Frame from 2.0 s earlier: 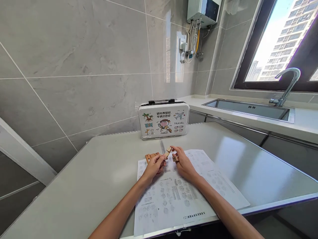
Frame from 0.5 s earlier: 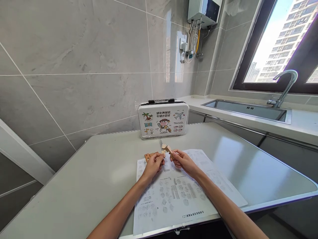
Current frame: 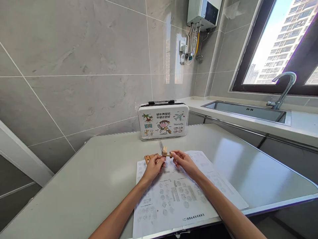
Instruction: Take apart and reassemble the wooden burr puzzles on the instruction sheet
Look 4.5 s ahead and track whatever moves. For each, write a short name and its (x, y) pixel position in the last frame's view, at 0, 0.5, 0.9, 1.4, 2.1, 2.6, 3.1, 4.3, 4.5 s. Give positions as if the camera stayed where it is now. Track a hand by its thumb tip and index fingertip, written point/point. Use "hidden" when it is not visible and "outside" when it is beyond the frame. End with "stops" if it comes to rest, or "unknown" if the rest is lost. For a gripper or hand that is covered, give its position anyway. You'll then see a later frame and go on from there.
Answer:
left hand: (166, 156)/(165, 161) (167, 157)/(165, 163) (167, 157)/(167, 161) (166, 156)/(166, 160) (164, 154)/(165, 158) (159, 151)/(160, 158) (158, 151)/(161, 154) (163, 154)/(160, 153) (163, 155)/(161, 155)
right hand: (173, 154)/(170, 154) (171, 156)/(170, 152) (172, 154)/(168, 153) (169, 159)/(168, 155) (168, 161)/(165, 159) (165, 159)/(164, 154) (157, 162)/(155, 159) (166, 155)/(166, 155) (166, 157)/(166, 157)

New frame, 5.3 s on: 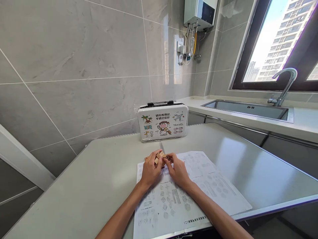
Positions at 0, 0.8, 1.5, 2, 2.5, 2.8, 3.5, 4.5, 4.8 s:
chunky wooden burr puzzle: (160, 157) (161, 160) (160, 161) (159, 161) (158, 160) (158, 159) (161, 158) (162, 159) (167, 154)
left hand: (163, 159)/(163, 151) (165, 166)/(164, 155) (163, 166)/(162, 155) (164, 165)/(161, 154) (165, 165)/(162, 156) (166, 162)/(165, 155) (168, 162)/(165, 155) (168, 165)/(165, 152) (166, 163)/(159, 151)
right hand: (166, 159)/(165, 159) (165, 160)/(164, 160) (164, 161)/(164, 162) (164, 160)/(163, 161) (164, 159)/(162, 161) (164, 157)/(162, 156) (167, 155)/(166, 160) (166, 154)/(168, 163) (170, 150)/(170, 159)

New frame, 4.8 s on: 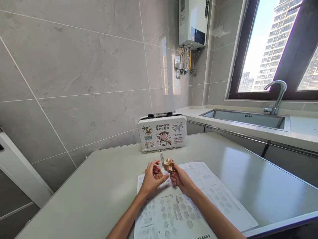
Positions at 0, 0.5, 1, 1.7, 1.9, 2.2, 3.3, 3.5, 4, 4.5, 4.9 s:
chunky wooden burr puzzle: (168, 165) (190, 163) (197, 164) stops
flat slotted wooden puzzle piece: hidden hidden hidden hidden (154, 176) (151, 175) (149, 167) (152, 165) (157, 164) (160, 163) (162, 165)
flat notched wooden puzzle piece: hidden (162, 175) (162, 175) (162, 175) (163, 174) (163, 174) (165, 174) (165, 174) (163, 172) (164, 169) (165, 169)
left hand: (167, 175)/(161, 162) (167, 181)/(158, 165) (165, 178)/(158, 166) (168, 183)/(163, 167) (166, 186)/(162, 167) (161, 188)/(157, 166) (147, 167)/(148, 169) (149, 167)/(151, 168) (153, 166)/(157, 168) (159, 170)/(162, 166) (161, 173)/(164, 163)
right hand: (171, 161)/(171, 171) (187, 161)/(188, 166) (193, 162)/(193, 165) (166, 171)/(169, 174) (165, 179)/(163, 174) (165, 182)/(163, 175) (171, 178)/(170, 175) (171, 178)/(169, 175) (166, 173)/(167, 178) (168, 167)/(168, 173) (168, 168)/(168, 174)

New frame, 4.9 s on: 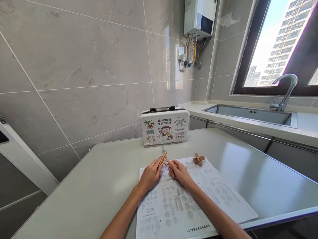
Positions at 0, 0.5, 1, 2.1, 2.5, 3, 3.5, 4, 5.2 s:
flat slotted wooden puzzle piece: (163, 158) (164, 158) (163, 158) (168, 159) (171, 158) (171, 158) (174, 156) (172, 158) (167, 161)
flat notched wooden puzzle piece: (166, 162) (166, 163) (164, 163) (166, 156) (169, 154) (169, 154) (172, 152) (168, 154) (165, 156)
flat notched wooden puzzle piece: (158, 166) (158, 166) (158, 166) (158, 166) (158, 166) (160, 162) (157, 156) (164, 159) (167, 160)
left hand: (162, 166)/(165, 156) (162, 167)/(166, 155) (159, 163)/(163, 155) (164, 167)/(166, 161) (160, 166)/(159, 162) (158, 166)/(158, 163) (155, 157)/(157, 159) (162, 159)/(165, 157) (162, 160)/(165, 160)
right hand: (169, 161)/(169, 167) (168, 161)/(167, 166) (166, 164)/(166, 170) (169, 160)/(168, 166) (171, 159)/(170, 165) (171, 159)/(170, 165) (174, 156)/(173, 163) (172, 159)/(171, 164) (170, 162)/(172, 169)

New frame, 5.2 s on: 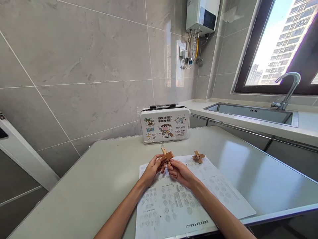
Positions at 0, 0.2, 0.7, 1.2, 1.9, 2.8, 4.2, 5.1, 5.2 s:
chunky wooden burr puzzle: (198, 157) (198, 157) (198, 157) (198, 157) (198, 157) (198, 157) hidden (168, 162) (168, 162)
flat slotted wooden puzzle piece: (166, 158) (166, 159) (164, 159) (165, 157) (186, 152) stops
flat notched wooden puzzle piece: (164, 153) (165, 155) (164, 158) (164, 156) (185, 151) (187, 153) stops
flat notched wooden puzzle piece: (167, 157) (168, 158) (166, 158) (166, 156) (187, 152) stops
left hand: (162, 157)/(165, 157) (163, 157)/(165, 161) (162, 158)/(164, 161) (162, 157)/(164, 160) (162, 159)/(162, 159) (163, 159)/(163, 162) (163, 159)/(163, 163) (166, 164)/(172, 159) (168, 164)/(172, 160)
right hand: (170, 160)/(172, 166) (169, 162)/(170, 166) (166, 166)/(166, 170) (166, 163)/(169, 169) (182, 150)/(184, 155) (173, 156)/(176, 159) unknown

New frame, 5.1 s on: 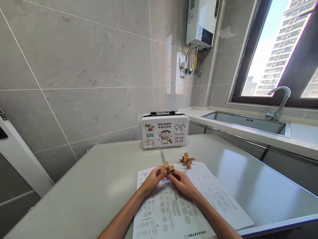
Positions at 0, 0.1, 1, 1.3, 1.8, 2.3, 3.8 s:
left hand: (166, 170)/(171, 166) (167, 170)/(172, 166) (171, 178)/(171, 167) (172, 179)/(169, 164) (171, 176)/(168, 162) (171, 178)/(169, 166) (165, 169)/(166, 167)
right hand: (168, 175)/(170, 181) (167, 176)/(168, 181) (168, 177)/(165, 179) (169, 174)/(168, 173) (171, 172)/(168, 169) (172, 169)/(170, 165) (172, 170)/(171, 168)

